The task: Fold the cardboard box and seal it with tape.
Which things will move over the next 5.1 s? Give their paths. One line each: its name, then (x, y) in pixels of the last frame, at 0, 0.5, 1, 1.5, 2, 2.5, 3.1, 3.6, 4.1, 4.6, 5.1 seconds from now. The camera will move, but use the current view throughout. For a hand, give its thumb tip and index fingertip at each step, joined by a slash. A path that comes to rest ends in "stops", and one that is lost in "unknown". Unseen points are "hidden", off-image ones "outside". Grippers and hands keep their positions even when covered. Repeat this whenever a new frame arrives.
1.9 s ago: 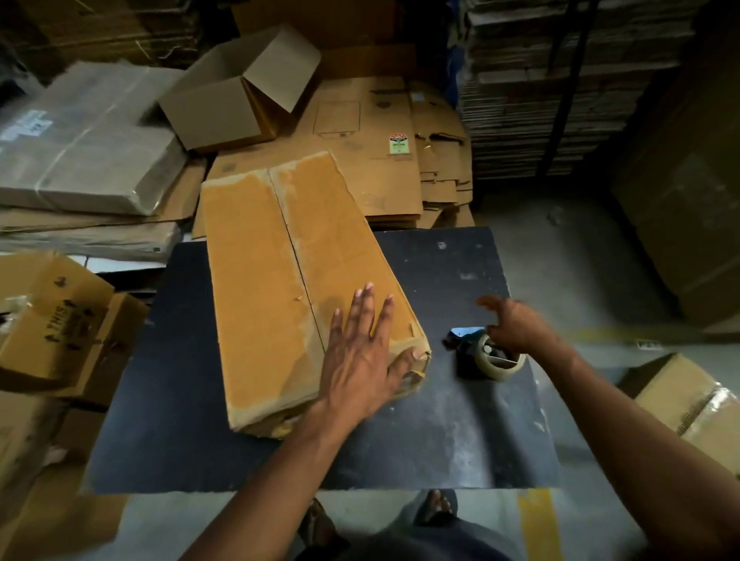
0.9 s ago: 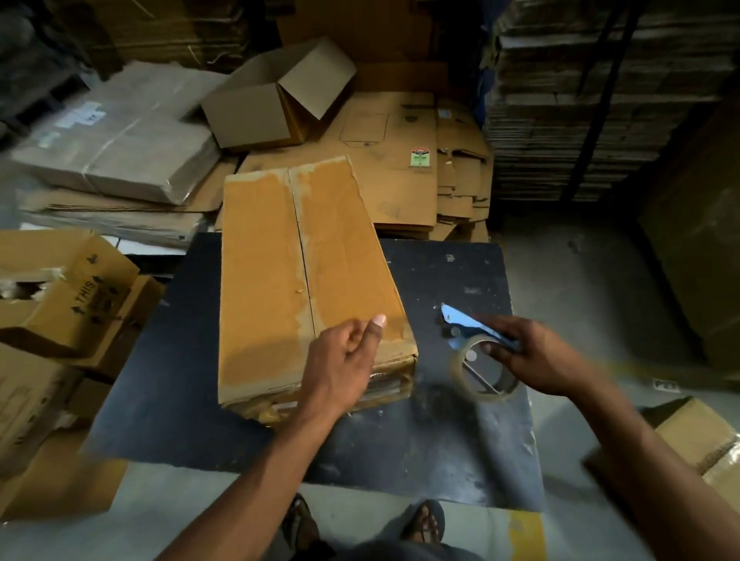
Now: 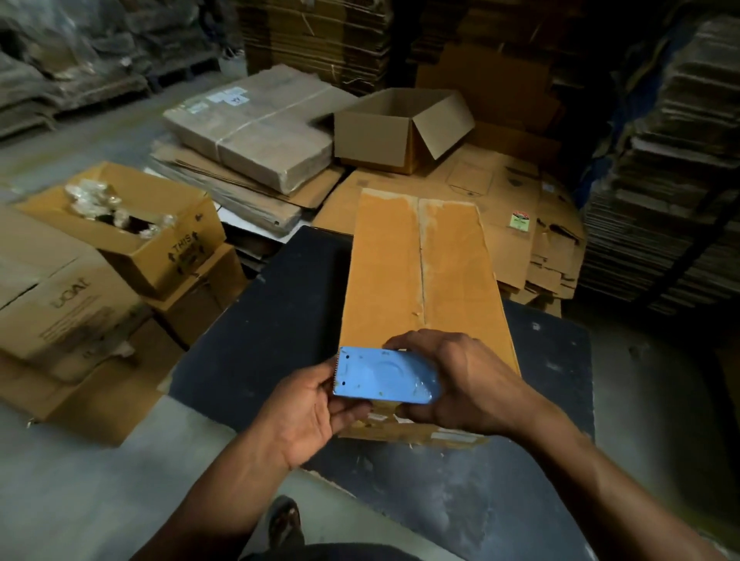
blue tape dispenser with tape roll: (388, 377) (429, 390) (436, 396) (430, 393) (422, 391) (418, 389) (418, 388) (414, 389) (413, 390) (416, 392) (428, 402)
left hand: (343, 361)/(362, 362) (289, 373)/(301, 387) (314, 382)/(318, 392) (313, 381)/(319, 391) (324, 387)/(331, 403) (331, 415)/(316, 439) (304, 419)/(306, 377) (343, 439)/(333, 381) (353, 443)/(341, 377) (329, 444)/(331, 390) (364, 397)/(373, 380)
right hand: (403, 413)/(384, 347) (450, 417)/(421, 358) (456, 408)/(425, 360) (450, 403)/(417, 357) (442, 400)/(407, 356) (438, 393)/(407, 350) (436, 396)/(410, 347) (441, 389)/(409, 346) (438, 386)/(406, 347) (440, 390)/(410, 348) (457, 400)/(409, 364)

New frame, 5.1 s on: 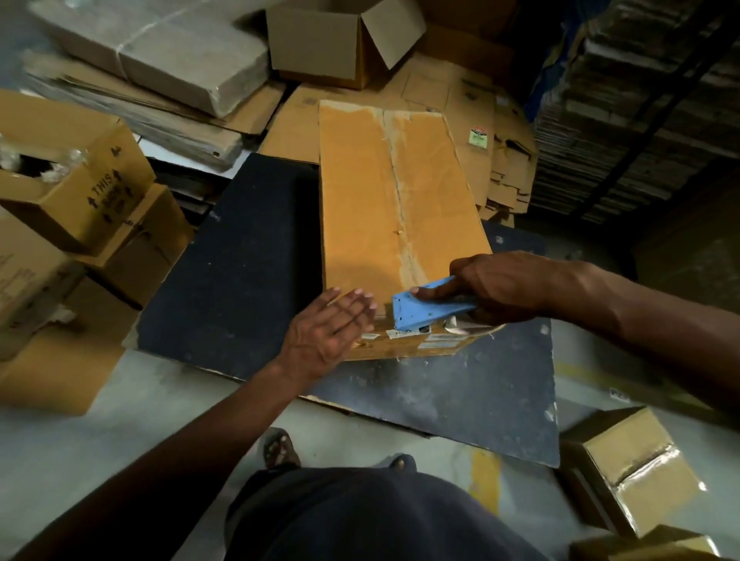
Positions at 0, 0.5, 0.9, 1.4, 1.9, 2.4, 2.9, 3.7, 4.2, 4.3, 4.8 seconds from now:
orange-brown cardboard box: (400, 229) (394, 233) (394, 233) (386, 232) (387, 233) (388, 236) (387, 241) (395, 237) (394, 237) (394, 237) (404, 243)
blue tape dispenser with tape roll: (432, 309) (494, 312) (497, 313) (511, 317) (565, 306) (558, 314) (611, 315) (552, 334) (538, 367) (547, 370) (535, 353)
left hand: (361, 317)/(368, 300) (364, 333)/(369, 300) (446, 357)/(413, 306) (468, 355)/(444, 297) (462, 357)/(441, 303) (493, 354)/(463, 305) (522, 359)/(502, 298) (522, 346)/(507, 307) (521, 347)/(500, 315) (521, 347)/(501, 317) (556, 344)/(525, 318)
right hand: (456, 305)/(408, 278) (513, 310)/(465, 283) (509, 304)/(462, 285) (517, 306)/(470, 288) (579, 305)/(526, 279) (572, 313)/(520, 291) (636, 322)/(580, 288) (541, 320)/(537, 308) (516, 350)/(508, 337) (529, 352)/(524, 341) (545, 346)/(512, 336)

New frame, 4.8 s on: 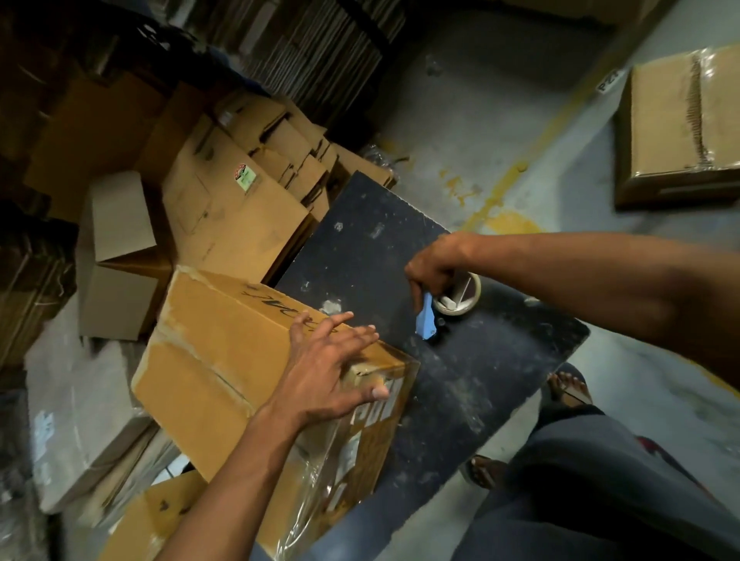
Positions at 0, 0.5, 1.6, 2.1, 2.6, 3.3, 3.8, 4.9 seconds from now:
orange-brown cardboard box: (268, 399) (274, 397) (249, 432) (251, 434) (256, 434) (258, 434) (256, 439) (228, 456)
left hand: (388, 383)/(381, 333) (364, 352)/(372, 338) (347, 363)/(354, 358) (346, 366)/(347, 364) (346, 360)/(353, 356) (346, 358)/(350, 359) (344, 360)/(350, 356) outside/(280, 519)
right hand: (443, 281)/(421, 304) (426, 294)/(410, 296) (373, 450)/(366, 396) (357, 449)/(365, 396) (346, 384)/(352, 369) (357, 383)/(359, 357) (342, 411)/(357, 359) (316, 491)/(316, 407)

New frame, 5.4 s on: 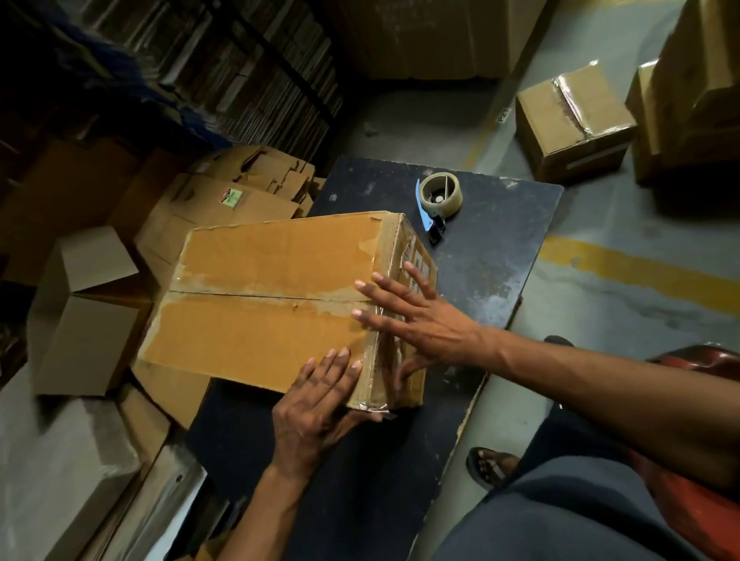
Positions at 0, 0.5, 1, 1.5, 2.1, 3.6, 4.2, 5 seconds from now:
orange-brown cardboard box: (295, 307) (295, 309) (295, 308) (296, 310) (287, 316) (238, 375) (248, 372) (271, 391)
left hand: (369, 401)/(352, 360) (375, 406)/(349, 359) (383, 387)/(354, 352) (370, 401)/(357, 374) (381, 369)/(359, 343) (277, 421)/(262, 411) (284, 426)/(257, 420) (288, 401)/(242, 423)
right hand: (388, 383)/(356, 301) (384, 385)/(349, 321) (376, 388)/(355, 319) (368, 376)/(352, 340) (385, 318)/(364, 290) (357, 444)/(326, 438) (300, 304)/(251, 304) (294, 275)/(282, 254)

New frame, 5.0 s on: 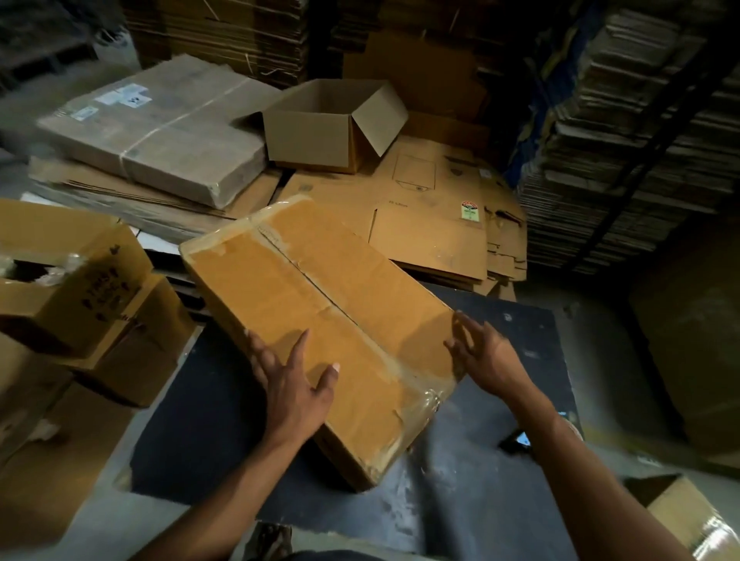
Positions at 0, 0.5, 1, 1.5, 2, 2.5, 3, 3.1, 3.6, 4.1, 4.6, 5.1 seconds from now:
orange-brown cardboard box: (330, 333) (397, 319) stops
blue tape dispenser with tape roll: (534, 437) (534, 437) (551, 440) (548, 463) (527, 513) (512, 446) (413, 408) (407, 407) (391, 406) (384, 406) stops
left hand: (337, 369)/(308, 330) (361, 321)/(352, 295) (469, 407)/(454, 363) (475, 409)/(467, 375) (485, 449)/(502, 496) (458, 421)/(475, 428) (287, 405)/(290, 415) (292, 398)/(290, 415) (287, 399)/(283, 418) (310, 406)/(310, 426) (317, 408)/(316, 427) (318, 409)/(322, 448)
right hand: (447, 336)/(459, 313) (476, 389)/(492, 364) (566, 429)/(533, 396) (553, 454)/(547, 441) (548, 518)/(543, 494) (515, 483)/(513, 413) (428, 426)/(393, 397) (420, 423)/(386, 394) (404, 417)/(368, 392) (399, 421)/(360, 397) stops

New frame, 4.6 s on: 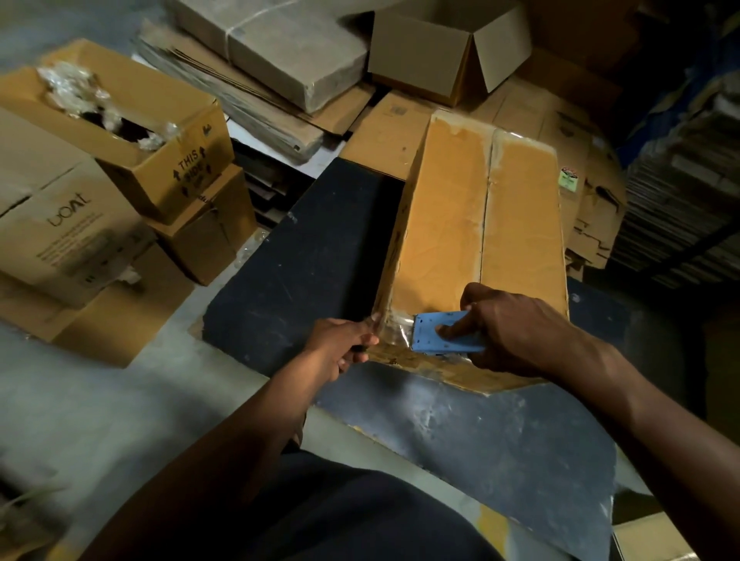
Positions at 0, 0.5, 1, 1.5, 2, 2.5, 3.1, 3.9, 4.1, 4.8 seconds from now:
orange-brown cardboard box: (476, 252) (476, 252) (481, 254) (480, 256) (482, 258) (474, 257) (484, 257) (478, 262) (480, 261) (505, 268)
blue tape dispenser with tape roll: (449, 333) (450, 333) (454, 336) (507, 348) (513, 353) (533, 358) (589, 376) (665, 403) (672, 409) (607, 428)
left hand: (381, 318)/(372, 335) (381, 319)/(373, 355) (407, 345)/(410, 311) (408, 329)/(412, 312) (424, 355)/(411, 317) (446, 344)/(461, 326) (468, 372)/(469, 331) (506, 363)/(530, 349) (498, 363)/(531, 349) (557, 405)/(564, 363)
right hand: (465, 352)/(430, 319) (466, 352)/(432, 320) (486, 355)/(437, 322) (540, 365)/(495, 328) (545, 372)/(498, 336) (567, 379)/(522, 340) (626, 393)/(576, 358) (678, 427)/(641, 384) (690, 435)/(650, 391) (602, 412)/(606, 396)

